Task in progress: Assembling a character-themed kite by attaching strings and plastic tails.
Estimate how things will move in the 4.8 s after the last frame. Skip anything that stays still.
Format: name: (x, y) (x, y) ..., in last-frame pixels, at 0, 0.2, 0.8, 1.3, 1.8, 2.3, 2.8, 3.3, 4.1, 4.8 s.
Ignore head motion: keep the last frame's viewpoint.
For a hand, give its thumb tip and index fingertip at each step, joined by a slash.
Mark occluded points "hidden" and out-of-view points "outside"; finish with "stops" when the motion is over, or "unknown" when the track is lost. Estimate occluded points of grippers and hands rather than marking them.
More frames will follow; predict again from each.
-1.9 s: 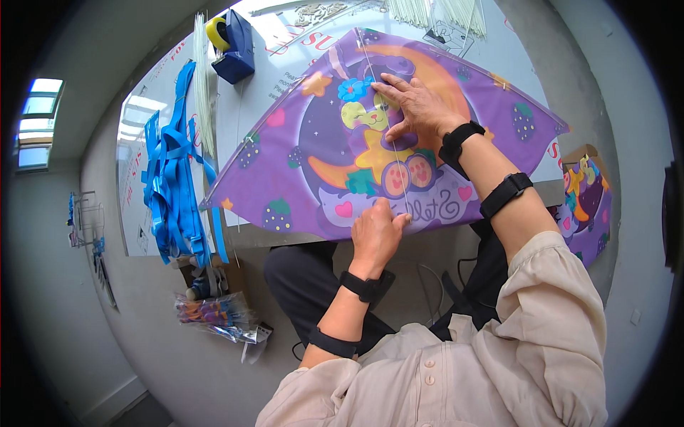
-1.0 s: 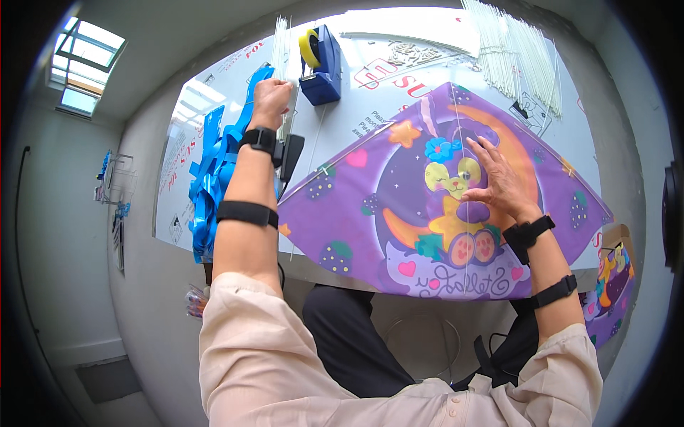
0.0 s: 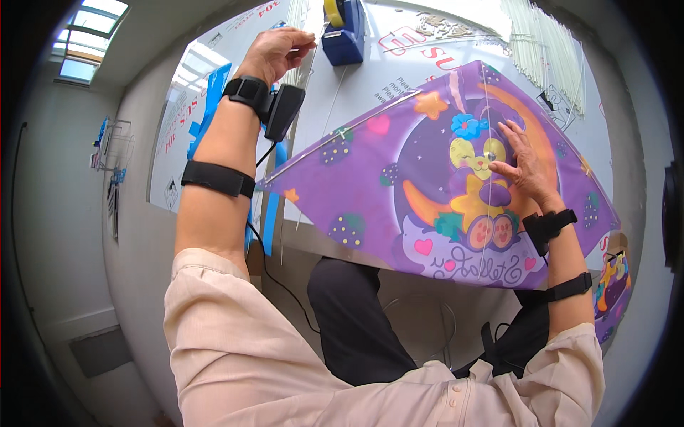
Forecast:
piece of clear tape: (316, 41) (305, 46) (298, 165) (270, 155) (263, 145) (261, 145) (254, 137) (240, 127) (247, 127) (252, 120)
left hand: (315, 35)/(314, 36) (304, 42)/(304, 46) (293, 162)/(296, 161) (265, 151)/(269, 154) (257, 144)/(260, 145) (257, 143)/(261, 146) (248, 136)/(253, 140) (234, 124)/(239, 128) (234, 124)/(239, 126) (239, 117)/(244, 117)
right hand: (490, 169)/(502, 126) (492, 160)/(501, 123) (458, 119)/(463, 110) (310, 185)/(310, 184) (314, 234)/(316, 229) (317, 236)/(319, 231) (325, 246)/(325, 242) (348, 240)/(347, 238) (264, 208)/(265, 205) (254, 235)/(252, 234)

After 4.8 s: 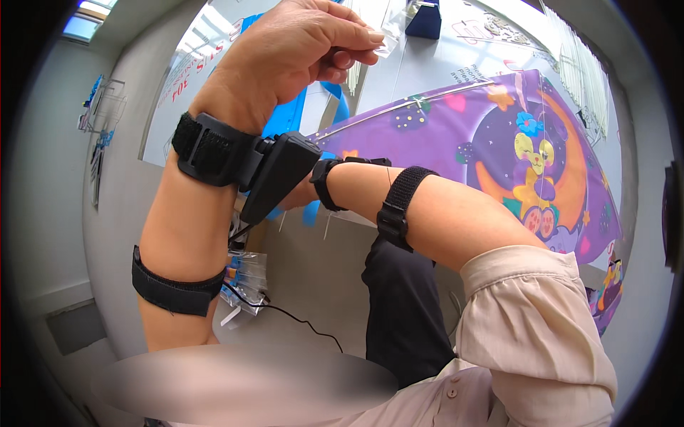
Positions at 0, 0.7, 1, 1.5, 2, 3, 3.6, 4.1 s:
thin white kite rod: hidden (338, 196) (324, 247) (380, 137) (374, 137) (394, 82) stops
piece of clear tape: (385, 44) (398, 36) (404, 39) (410, 43) (403, 42) (387, 40) (349, 56) (361, 93)
left hand: (372, 33)/(370, 38) (386, 28)/(385, 34) (388, 30)/(385, 33) (399, 30)/(397, 37) (398, 29)/(394, 33) (377, 29)/(376, 38) (341, 48)/(343, 54) (355, 83)/(354, 88)
right hand: (282, 201)/(278, 199) (343, 267)/(342, 259) (345, 353)/(340, 342) (362, 199)/(364, 189) (362, 177)/(361, 168) (430, 22)/(441, 14) (410, 8)/(417, 1) outside

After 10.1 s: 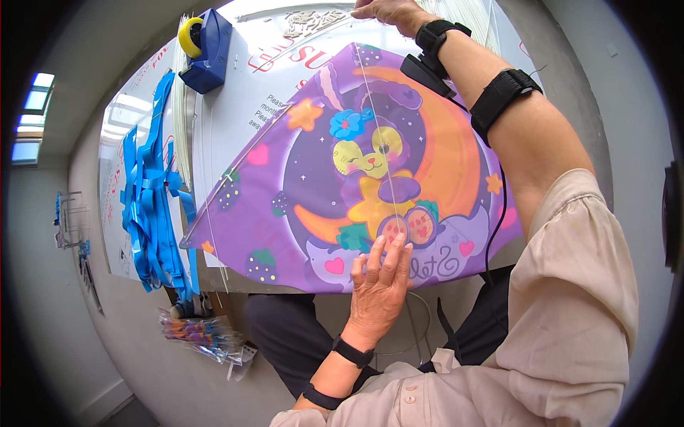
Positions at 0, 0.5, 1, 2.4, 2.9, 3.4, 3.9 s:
left hand: (404, 284)/(405, 252) (405, 288)/(408, 234) unknown
right hand: (353, 13)/(357, 8) (352, 30)/(354, 26) (354, 34)/(359, 34) (351, 43)/(357, 37) (349, 42)/(357, 38) (347, 41)/(356, 39) (344, 35)/(352, 36)

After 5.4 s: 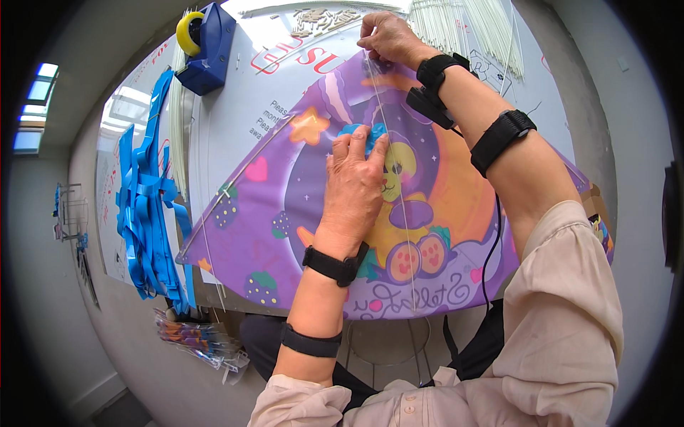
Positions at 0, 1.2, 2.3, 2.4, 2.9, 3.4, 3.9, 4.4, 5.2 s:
purple cartoon kite: (392, 192) (389, 193) (385, 195) (384, 198) (396, 195) (401, 193) (382, 187) (381, 191) (405, 216)
left hand: (373, 171)/(382, 136) (367, 169)/(391, 138) (361, 166)/(382, 132) (347, 165)/(363, 130) (413, 256)/(405, 214) (403, 143)/(376, 108) (350, 59)/(333, 46) (340, 59)/(334, 63) (382, 16)/outside
right hand: (358, 43)/(364, 42) (354, 44)/(358, 42) (363, 56)/(372, 51) (376, 119)/(378, 105) (396, 318)/(408, 278) (396, 335)/(407, 285) (421, 257)/(426, 229) (366, 51)/(375, 52) (380, 17)/(390, 13)

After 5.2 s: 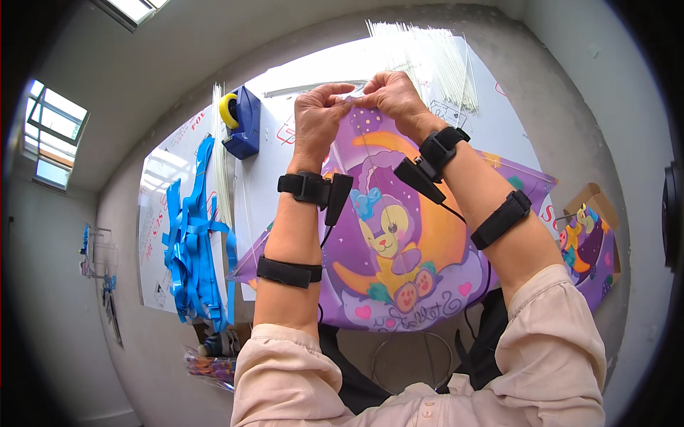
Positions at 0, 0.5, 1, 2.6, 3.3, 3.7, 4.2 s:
purple cartoon kite: (390, 230) (391, 234) (395, 239) (397, 257) (394, 256) (392, 259) (391, 267)
piece of clear tape: hidden hidden hidden hidden (256, 148) (310, 132) (312, 114)
left hand: (354, 100)/(352, 87) (355, 96)/(356, 91) (358, 100)/(357, 108) (227, 138)/(224, 140) (258, 147)/(256, 149) (305, 133)/(308, 132) (307, 144)/(315, 116)
right hand: (354, 100)/(360, 95) (357, 98)/(354, 89) (352, 90)/(356, 104) (371, 158)/(375, 160) (373, 155)/(374, 154) (368, 151)/(368, 152) (377, 167)/(372, 167)

